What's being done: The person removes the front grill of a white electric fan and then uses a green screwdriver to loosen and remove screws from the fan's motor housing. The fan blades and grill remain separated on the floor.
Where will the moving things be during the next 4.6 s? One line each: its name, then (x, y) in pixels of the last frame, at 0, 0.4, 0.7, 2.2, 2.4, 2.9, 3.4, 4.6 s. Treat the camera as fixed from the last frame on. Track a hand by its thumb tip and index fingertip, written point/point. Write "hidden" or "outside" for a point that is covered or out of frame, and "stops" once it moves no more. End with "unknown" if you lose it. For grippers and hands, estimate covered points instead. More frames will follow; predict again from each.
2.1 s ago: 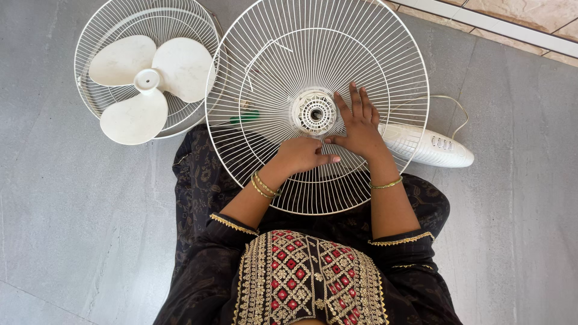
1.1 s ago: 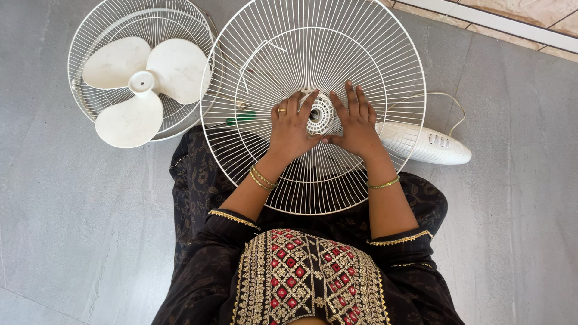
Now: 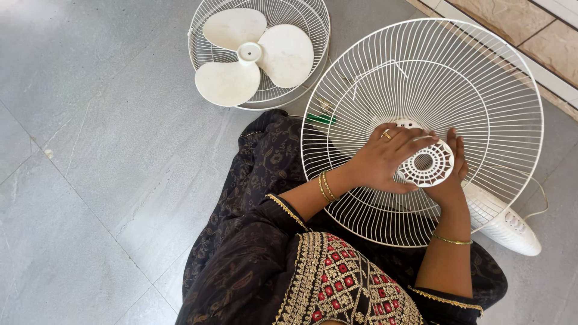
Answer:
round white plastic lock nut: (424, 162) (322, 56) (289, 63) (279, 82) stops
white wire fan grill with open hub: (418, 135) (418, 136) (419, 136) (414, 137) (415, 137) (431, 128) (431, 128) (437, 120)
left hand: (419, 190)/(434, 137) (346, 84)/(298, 47) (308, 73)/(266, 55) (342, 109)/(356, 104) (339, 105)/(360, 103) (342, 112)/(356, 100) (342, 121)/(356, 104) (338, 124)/(357, 100)
right hand: (405, 168)/(433, 133) (404, 175)/(438, 135) (404, 174)/(437, 136) (398, 175)/(436, 134) (398, 166)/(447, 133) (413, 156)/(450, 139) (449, 165)/(479, 152) (525, 177)/(532, 174)

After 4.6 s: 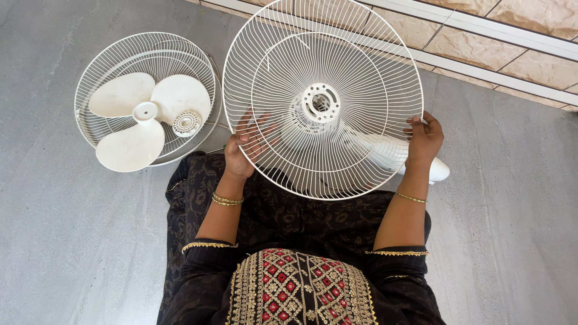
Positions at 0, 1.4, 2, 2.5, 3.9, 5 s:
white wire fan grill with open hub: (322, 99) (154, 80) (153, 89) (156, 89) (145, 98) (145, 98)
white fan motor housing with stand: (310, 119) (310, 119) (310, 119) (310, 119) (310, 119) (327, 108)
left hand: (245, 135)/(255, 108) (155, 157)/(141, 135) (159, 144)/(141, 135) (169, 143)/(149, 154) (274, 110)/(257, 82) (284, 120)/(296, 118)
right hand: (414, 116)/(420, 112) (328, 146)/(322, 133) (331, 143)/(326, 131) (346, 127)/(345, 123) (326, 140)/(342, 116) (336, 135)/(356, 119)

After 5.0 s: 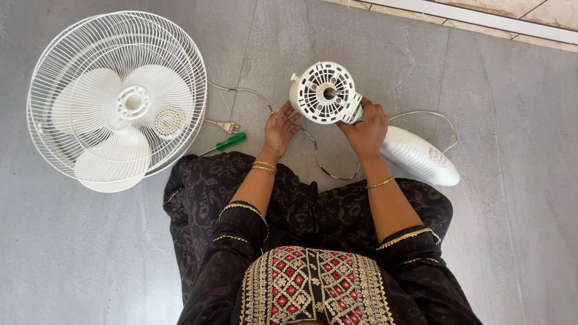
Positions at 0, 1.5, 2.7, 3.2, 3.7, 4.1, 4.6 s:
white fan motor housing with stand: (324, 94) (305, 106) (293, 93) (297, 95) (295, 102) (295, 102) (295, 109)
green-handled screwdriver: (225, 144) (218, 146) (209, 111) (259, 107) (286, 118) (305, 119) (331, 78)
left hand: (278, 107)/(291, 102) (258, 122)/(251, 112) (216, 102)/(201, 96) (236, 80)/(235, 76) (291, 99)/(284, 71) (305, 131)/(304, 107) (278, 105)/(265, 88)
right hand: (337, 120)/(357, 100) (323, 130)/(336, 104) (315, 117)/(335, 85) (320, 114)/(337, 87) (323, 103)/(331, 90) (310, 127)/(311, 119) (314, 91)/(326, 70)

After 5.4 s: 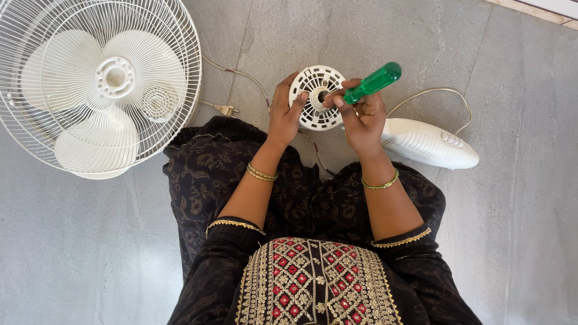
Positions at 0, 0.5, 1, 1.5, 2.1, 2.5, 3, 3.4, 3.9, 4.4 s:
green-handled screwdriver: (359, 91) (358, 93) (355, 96) (349, 99) (355, 96) (350, 99) (348, 99) (347, 102) (350, 103) (339, 114)
left hand: (304, 91)/(298, 74) (305, 92)/(298, 74) (306, 92)/(298, 75) (306, 92)/(299, 75) (305, 92)/(300, 76) (304, 93)/(299, 77) (302, 93)/(297, 76) (303, 94)/(298, 77) (305, 100)/(296, 74) (329, 122)/(324, 114)
right hand: (337, 100)/(345, 86) (336, 102)/(343, 88) (334, 105)/(338, 91) (327, 105)/(332, 93) (356, 94)/(375, 69) (349, 96)/(374, 70) (351, 109)/(371, 72) (352, 105)/(371, 79) (355, 104)/(373, 85) (327, 133)/(354, 96)

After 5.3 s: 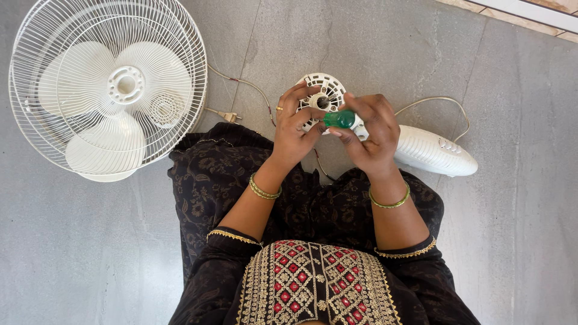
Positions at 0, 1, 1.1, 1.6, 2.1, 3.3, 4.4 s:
green-handled screwdriver: (335, 119) (348, 111) (348, 108) (350, 106) (350, 110) (360, 118) (347, 111)
left hand: (327, 125)/(324, 118) (329, 119)/(328, 111) (328, 118)/(332, 110) (327, 116)/(331, 104) (334, 122)/(326, 114) stops
right hand: (327, 128)/(345, 95) (326, 118)/(342, 91) (332, 114)/(345, 85) (339, 112)/(355, 80) (329, 116)/(351, 80) (334, 120)/(368, 81) (330, 118)/(352, 98)

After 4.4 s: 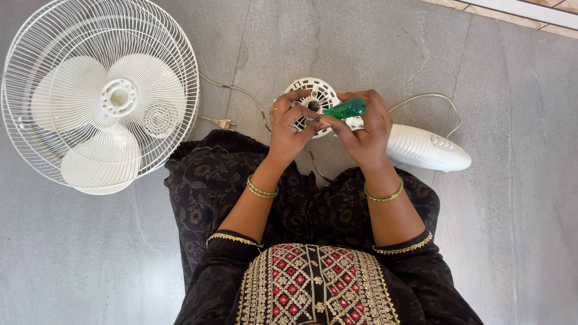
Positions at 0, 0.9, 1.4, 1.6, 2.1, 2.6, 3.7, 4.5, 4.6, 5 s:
green-handled screwdriver: (337, 112) (349, 106) (366, 104) (348, 106) (342, 102) (310, 150) (289, 171) (345, 141) (380, 124) (378, 89)
small metal screw: hidden (309, 121) (292, 116) (275, 133) (275, 131) (269, 128) (261, 117) (259, 123) (260, 124) hidden
left hand: (326, 127)/(317, 119) (241, 100)/(268, 82) (239, 101)/(269, 76) (240, 102)/(273, 76) (233, 102)/(268, 74) (239, 98)/(267, 75) (229, 93)/(253, 71) (226, 93)/(243, 69) (228, 95)/(251, 73) (306, 112)/(304, 103)
right hand: (321, 120)/(341, 100) (338, 114)/(358, 89) (373, 108)/(393, 89) (362, 104)/(369, 87) (354, 98)/(361, 86) (303, 155)/(311, 139) (290, 176)/(287, 172) (352, 154)/(361, 132) (390, 137)/(405, 111) (380, 87)/(406, 67)

